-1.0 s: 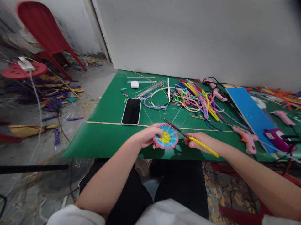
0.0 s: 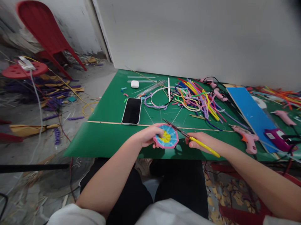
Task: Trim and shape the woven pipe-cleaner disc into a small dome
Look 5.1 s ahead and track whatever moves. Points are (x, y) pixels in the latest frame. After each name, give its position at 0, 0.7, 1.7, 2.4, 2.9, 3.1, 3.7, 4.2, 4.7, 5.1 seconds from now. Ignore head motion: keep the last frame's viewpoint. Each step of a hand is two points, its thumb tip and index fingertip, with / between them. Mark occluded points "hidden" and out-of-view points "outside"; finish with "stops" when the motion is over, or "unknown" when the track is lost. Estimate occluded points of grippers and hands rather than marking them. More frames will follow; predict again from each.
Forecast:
pink, blue and yellow woven pipe-cleaner disc: (166, 137) (166, 137) (168, 120) (161, 119) stops
large scissors with yellow and red handles: (189, 137) (190, 138) (188, 130) (183, 133) (183, 132) stops
left hand: (163, 136)/(169, 128) (163, 137)/(170, 129) (165, 118)/(164, 111) (164, 120)/(162, 115) (164, 121)/(160, 109) (164, 122)/(160, 111) (164, 121)/(159, 111) stops
right hand: (188, 144)/(189, 145) (183, 142)/(193, 146) (182, 132)/(189, 142) (178, 135)/(182, 141) (179, 137)/(178, 140) (178, 137)/(178, 140) (176, 133)/(181, 142) stops

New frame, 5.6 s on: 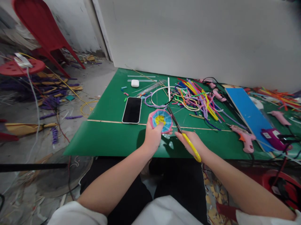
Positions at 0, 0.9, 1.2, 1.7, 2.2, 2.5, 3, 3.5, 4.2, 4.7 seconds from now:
large scissors with yellow and red handles: (181, 132) (182, 132) (182, 133) (182, 133) (182, 133) (182, 133) (183, 133) (184, 135) (184, 136) (207, 121)
left hand: (166, 122)/(160, 112) (167, 121)/(161, 112) (167, 121)/(161, 111) (166, 121)/(161, 111) (166, 122)/(161, 111) (166, 122)/(161, 110) (167, 123)/(162, 113) (167, 127)/(163, 119) (165, 129)/(163, 121) (163, 121)/(161, 112)
right hand: (175, 133)/(181, 142) (175, 141)/(175, 135) (176, 140)/(176, 136) (177, 141)/(174, 134) (176, 140)/(175, 135) (177, 140)/(175, 135) (177, 133)/(181, 143) (178, 135)/(190, 150) (180, 139)/(185, 148) (189, 126)/(191, 126)

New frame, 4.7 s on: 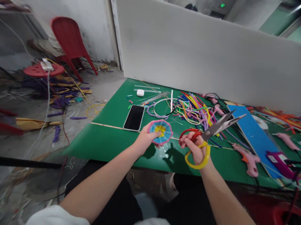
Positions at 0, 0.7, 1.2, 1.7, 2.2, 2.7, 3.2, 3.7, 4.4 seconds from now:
pink, blue and yellow woven pipe-cleaner disc: (160, 132) (173, 136) (172, 138) (161, 138) (162, 132) (161, 130) (167, 139) (172, 138) (170, 130)
large scissors with yellow and red handles: (206, 136) (201, 136) (204, 141) (213, 144) (210, 142) (210, 139) (198, 139) (203, 138) (208, 136)
left hand: (162, 132)/(162, 123) (173, 149)/(173, 124) (163, 134)/(172, 125) (150, 121)/(173, 127) (162, 126)/(166, 119) (156, 129)/(162, 119) (162, 138)/(172, 131) (165, 136)/(162, 115) (166, 137)/(167, 127)
right hand: (187, 139)/(190, 140) (181, 138)/(187, 137) (187, 145)/(187, 144) (190, 142)/(193, 142) (193, 138)/(194, 140) (193, 135)/(196, 137) (179, 142)/(184, 142) (182, 140)/(188, 139) (190, 134)/(193, 136)

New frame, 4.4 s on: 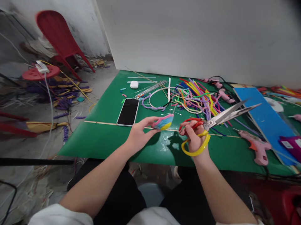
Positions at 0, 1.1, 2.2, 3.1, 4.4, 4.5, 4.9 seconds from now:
pink, blue and yellow woven pipe-cleaner disc: (163, 122) (168, 137) (149, 128) (154, 132) stops
large scissors with yellow and red handles: (207, 126) (201, 127) (186, 131) (179, 140) stops
left hand: (159, 130)/(159, 118) (166, 133)/(169, 125) (146, 130)/(151, 115) (151, 133)/(158, 118) (150, 137)/(158, 118) stops
right hand: (187, 125)/(190, 127) (178, 128)/(186, 127) (178, 141)/(188, 133) (173, 148)/(175, 145) (185, 154)/(173, 146) stops

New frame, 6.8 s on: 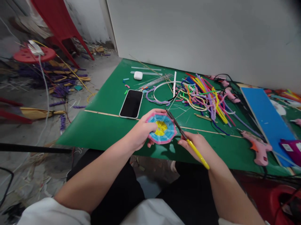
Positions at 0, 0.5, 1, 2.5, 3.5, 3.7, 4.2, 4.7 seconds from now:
pink, blue and yellow woven pipe-cleaner disc: (161, 128) (166, 131) stops
large scissors with yellow and red handles: (186, 137) (191, 141) stops
left hand: (157, 131)/(166, 113) (162, 133)/(169, 121) stops
right hand: (177, 140)/(184, 145) (183, 143)/(192, 150) (185, 145)/(195, 149) (191, 150)/(188, 147) (192, 147)/(190, 149) (190, 147)/(190, 149) (190, 147)/(191, 149) (185, 143)/(192, 149)

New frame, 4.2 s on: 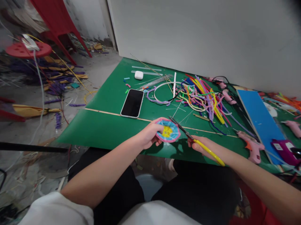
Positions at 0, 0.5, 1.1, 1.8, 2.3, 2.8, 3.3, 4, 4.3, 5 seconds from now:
pink, blue and yellow woven pipe-cleaner disc: (167, 130) (168, 130) (167, 131) (168, 131) (167, 128) (167, 134) (168, 137) (167, 136) (166, 137) (165, 137)
large scissors with yellow and red handles: (193, 139) (193, 139) (194, 140) (195, 141) (202, 135) (197, 138) (193, 139) (190, 139) (190, 140) (188, 140)
left hand: (164, 132)/(171, 123) (164, 132)/(171, 122) (163, 133)/(170, 123) (163, 133)/(170, 125) (165, 129)/(170, 119) (165, 133)/(173, 126) (164, 137)/(175, 129) (164, 136)/(174, 128) (163, 137)/(172, 131) (163, 137)/(171, 131)
right hand: (191, 145)/(191, 148) (185, 142)/(192, 148) (186, 144)/(194, 148) (187, 145)/(196, 149) (195, 140)/(199, 142) (191, 146)/(192, 141) (189, 148)/(187, 144) (185, 147)/(189, 146) (183, 144)/(191, 148) (182, 149)/(184, 144)

